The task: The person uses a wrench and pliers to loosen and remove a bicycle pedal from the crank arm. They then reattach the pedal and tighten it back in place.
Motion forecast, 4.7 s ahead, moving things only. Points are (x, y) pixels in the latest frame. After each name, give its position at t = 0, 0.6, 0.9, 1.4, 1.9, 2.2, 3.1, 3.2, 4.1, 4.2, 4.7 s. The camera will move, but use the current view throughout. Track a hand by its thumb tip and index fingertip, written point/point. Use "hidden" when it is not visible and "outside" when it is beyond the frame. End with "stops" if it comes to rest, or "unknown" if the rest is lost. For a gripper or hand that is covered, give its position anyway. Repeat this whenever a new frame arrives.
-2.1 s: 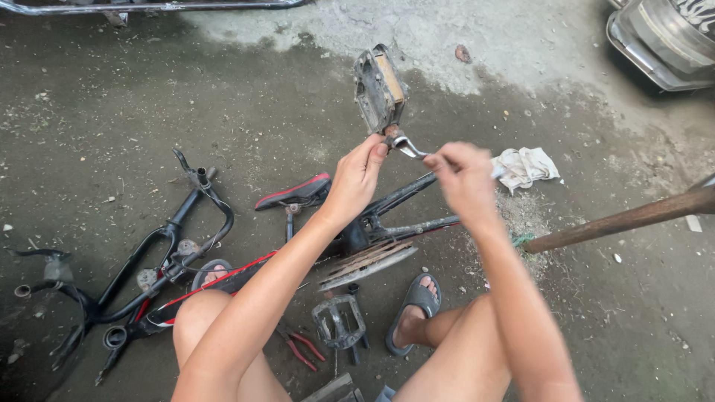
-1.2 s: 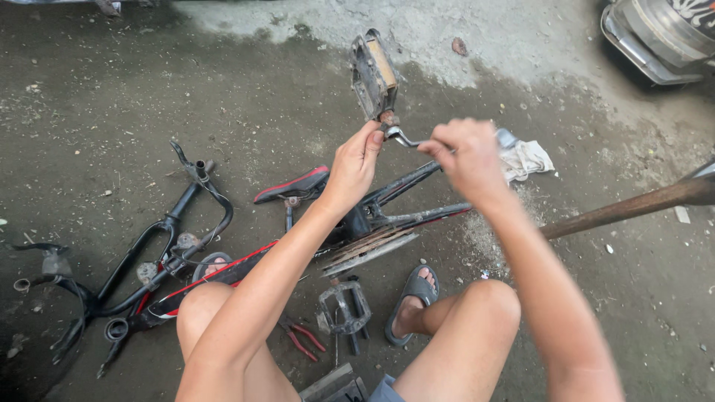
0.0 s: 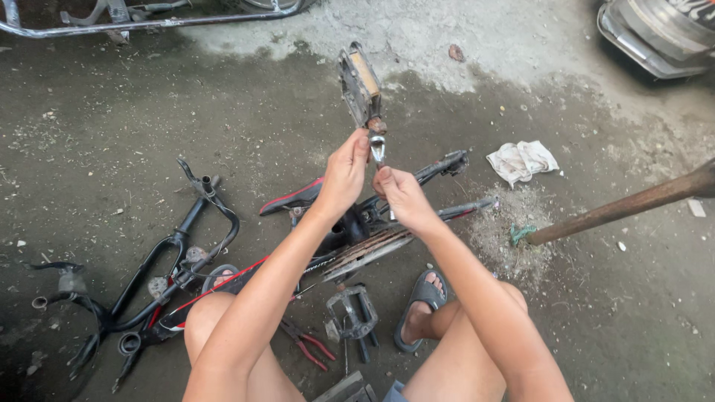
silver offset ring wrench: (384, 179) (466, 111) (458, 112) (426, 159) (456, 103) (401, 165) (441, 123) (434, 137) (456, 102) (452, 106) (394, 175)
grey pedal with orange reflector on crank arm: (360, 87) (360, 88) (353, 84) (353, 85) (347, 85) (345, 84) (343, 82) (344, 82) (349, 87) (343, 85) (349, 88)
right hand: (378, 166)/(378, 189) (415, 146)/(446, 132) (415, 146)/(446, 134) (405, 161)/(416, 162) (407, 140)/(436, 126) (390, 157)/(401, 167) (398, 146)/(429, 137) (398, 150)/(424, 147) (402, 145)/(436, 128) (401, 145)/(436, 130) (382, 167)/(389, 180)

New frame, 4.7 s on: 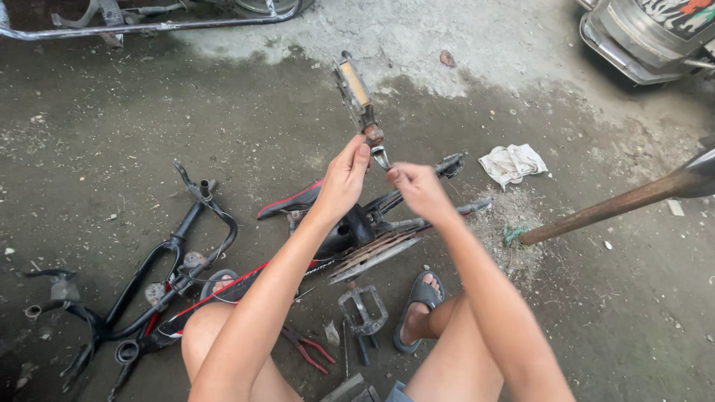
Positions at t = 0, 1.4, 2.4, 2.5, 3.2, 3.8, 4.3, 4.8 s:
silver offset ring wrench: (397, 179) (383, 175) (463, 65) (467, 76) (457, 83) (407, 95) (471, 79) (425, 153)
grey pedal with orange reflector on crank arm: (355, 94) (357, 90) (375, 105) (374, 107) (383, 116) stops
black and red bicycle frame with chainring: (351, 231) (349, 229) (354, 240) (354, 241) (358, 245) stops
left hand: (366, 144)/(373, 144) (363, 142)/(377, 141) (377, 168)/(378, 167) (379, 167)/(379, 164) (383, 180)/(384, 175) (384, 182)/(386, 176) (381, 182)/(382, 175) (381, 179)/(381, 169)
right hand: (386, 171)/(391, 184) (381, 170)/(384, 190) (430, 84)/(459, 76) (432, 77)/(459, 91) (419, 98)/(447, 79) (381, 112)/(405, 96) (433, 94)/(457, 92) (409, 142)/(412, 151)

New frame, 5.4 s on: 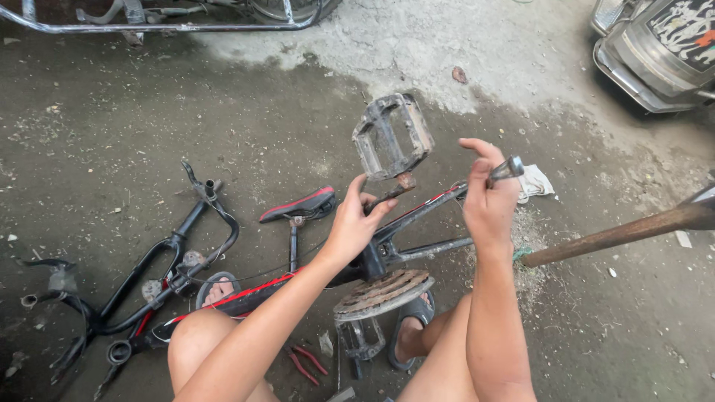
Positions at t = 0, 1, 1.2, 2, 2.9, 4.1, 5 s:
silver offset ring wrench: (495, 179) (485, 192) (454, 211) (496, 190) (443, 190) (489, 192) (451, 207)
grey pedal with orange reflector on crank arm: (393, 137) (385, 144) (384, 143) (380, 144) (387, 144) stops
left hand: (393, 205)/(365, 177) (391, 206)/(379, 199) (390, 208)/(380, 202) (390, 207)/(381, 204) (392, 210)/(384, 206) stops
right hand: (471, 155)/(463, 143) (459, 166)/(457, 148) (428, 184)/(432, 155) (474, 164)/(466, 149) (432, 176)/(430, 163) (466, 167)/(461, 165) (428, 185)/(439, 171)

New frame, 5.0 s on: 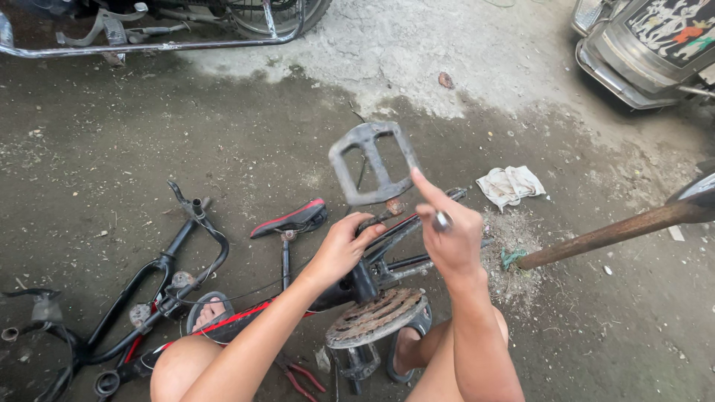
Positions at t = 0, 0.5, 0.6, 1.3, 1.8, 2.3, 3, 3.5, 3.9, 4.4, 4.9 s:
silver offset ring wrench: (442, 222) (447, 244) (437, 236) (452, 175) (423, 207) (439, 193) (467, 199) (433, 219) (443, 206) (392, 228) (422, 203)
grey pedal with orange reflector on crank arm: (373, 163) (373, 163) (373, 162) (373, 159) (381, 165) (379, 164) (378, 166) (368, 152) (361, 152) (346, 140) (350, 138)
black and red bicycle frame with chainring: (355, 284) (355, 283) (355, 282) (354, 280) (358, 285) (356, 284) (355, 285) (353, 278) (351, 279) (363, 270) (361, 273)
left hand: (384, 226)/(376, 221) (383, 226)/(378, 221) (383, 226)/(378, 221) (383, 225)/(376, 220) (384, 230)/(377, 224) (383, 229)/(377, 223) (385, 231)/(380, 225) (371, 219)/(374, 206) (367, 217)/(370, 205) (360, 199)/(362, 190) (370, 195)/(366, 188)
right hand: (418, 201)/(429, 185) (415, 219)/(421, 177) (415, 212)/(428, 172) (447, 186)/(440, 180) (425, 205)/(428, 173) (437, 192)/(425, 196) (459, 207)/(453, 179) (429, 219)/(430, 213) (419, 217)/(430, 207) (385, 226)/(392, 227) (413, 208)/(430, 207)

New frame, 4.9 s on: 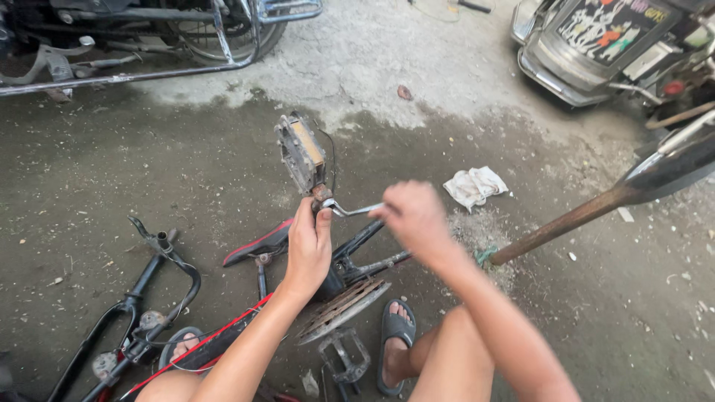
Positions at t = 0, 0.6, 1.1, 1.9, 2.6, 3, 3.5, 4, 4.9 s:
silver offset ring wrench: (378, 208) (398, 174) (398, 212) (398, 196) (397, 201) (403, 190) (406, 193) (387, 217) (417, 168)
grey pedal with orange reflector on crank arm: (302, 154) (300, 155) (301, 158) (307, 157) (308, 158) (305, 160) (311, 160) (320, 159) (320, 158)
black and red bicycle frame with chainring: (327, 283) (322, 290) (319, 292) (314, 292) (320, 292) stops
left hand: (327, 206)/(324, 201) (327, 209)/(323, 203) (324, 211)/(325, 202) (331, 213)/(328, 204) (324, 219)/(326, 212) (323, 220)/(325, 210) (326, 222)/(326, 212) stops
right hand: (369, 214)/(385, 211) (411, 184)/(423, 174) (420, 222)/(416, 210) (430, 200)/(412, 191) (418, 196)/(404, 199) (421, 194)/(404, 187) (409, 202)/(412, 193) (395, 218)/(391, 212) (425, 179)/(441, 166)

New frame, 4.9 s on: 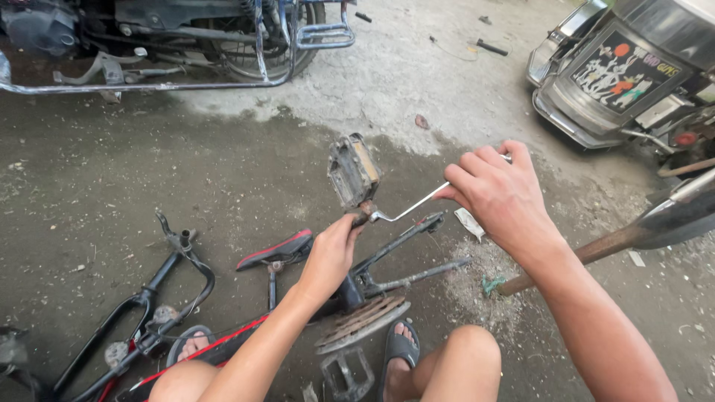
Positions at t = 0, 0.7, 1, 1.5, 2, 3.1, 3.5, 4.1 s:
silver offset ring wrench: (442, 188) (444, 209) (441, 208) (428, 205) (408, 230) (438, 208) (418, 231) (383, 217)
right hand: (449, 197)/(465, 187) (447, 213)/(461, 207) (441, 216)/(458, 205) (422, 205)/(452, 201) (417, 229)/(416, 228) (438, 219)/(461, 208) (416, 238)/(427, 229) (356, 253)/(354, 236)

